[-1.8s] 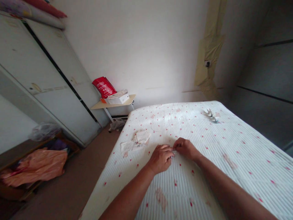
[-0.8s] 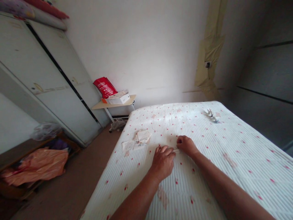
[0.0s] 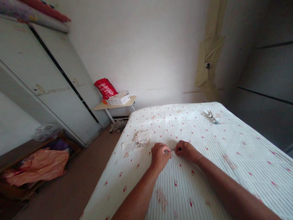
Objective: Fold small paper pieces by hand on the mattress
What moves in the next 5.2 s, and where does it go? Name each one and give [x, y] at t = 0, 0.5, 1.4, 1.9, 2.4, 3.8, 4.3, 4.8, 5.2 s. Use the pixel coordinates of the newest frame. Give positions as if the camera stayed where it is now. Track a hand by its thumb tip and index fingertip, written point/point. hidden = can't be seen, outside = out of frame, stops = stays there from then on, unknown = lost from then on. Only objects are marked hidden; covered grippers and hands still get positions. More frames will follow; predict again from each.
left hand: [169, 152]/[170, 153] [173, 160]/[174, 158] [173, 160]/[174, 158] [171, 156]/[175, 156] [171, 152]/[172, 153] [169, 154]/[171, 152] [169, 154]/[172, 152] stops
right hand: [179, 152]/[176, 154] [175, 152]/[175, 152] [173, 147]/[173, 147] [178, 154]/[179, 154] [178, 155]/[177, 153] [181, 149]/[177, 147] [179, 146]/[178, 144] [180, 145]/[178, 144] [178, 152]/[176, 148]

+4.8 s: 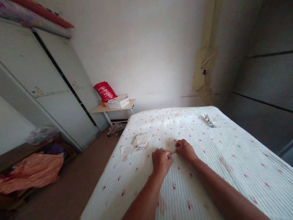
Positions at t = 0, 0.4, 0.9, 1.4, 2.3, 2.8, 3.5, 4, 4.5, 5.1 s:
left hand: [170, 158]/[172, 154] [170, 157]/[171, 153] [169, 157]/[171, 154] [171, 157]/[172, 154] [169, 158]/[171, 151] [170, 156]/[168, 150] [171, 157]/[171, 155] [171, 157]/[171, 156] [170, 155]/[172, 153] [169, 154]/[169, 147]
right hand: [179, 148]/[176, 147] [176, 155]/[175, 151] [178, 153]/[175, 149] [178, 153]/[174, 151] [179, 154]/[175, 149] [179, 153]/[175, 148] [181, 157]/[174, 151] [182, 157]/[175, 154] [178, 154]/[174, 154] [176, 151]/[174, 152]

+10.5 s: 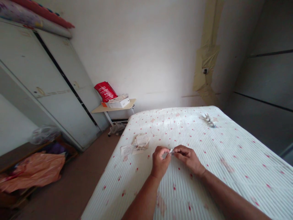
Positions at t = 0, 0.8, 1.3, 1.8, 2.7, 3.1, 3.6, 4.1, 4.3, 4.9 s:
small white paper piece: [171, 152] [170, 154] [171, 157] [171, 158] stops
left hand: [168, 154]/[170, 154] [170, 154]/[170, 154] [171, 155]/[171, 156] [170, 157]/[171, 155] [165, 160]/[170, 156] [168, 164]/[171, 163] [168, 162]/[171, 163] [166, 162]/[169, 164] [167, 162]/[168, 164] [167, 160]/[167, 163]
right hand: [175, 154]/[174, 154] [176, 155]/[174, 157] [174, 160]/[172, 158] [174, 160]/[173, 162] [174, 159]/[174, 162] [175, 161]/[174, 163] [176, 160]/[174, 163] [177, 157]/[175, 161] stops

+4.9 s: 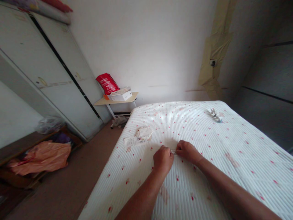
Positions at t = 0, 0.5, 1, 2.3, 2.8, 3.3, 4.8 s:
left hand: [170, 153]/[169, 155] [170, 154]/[172, 153] [170, 159]/[175, 158] [171, 159]/[177, 157] [168, 157]/[177, 155] [170, 155]/[176, 154] [170, 154]/[174, 155]

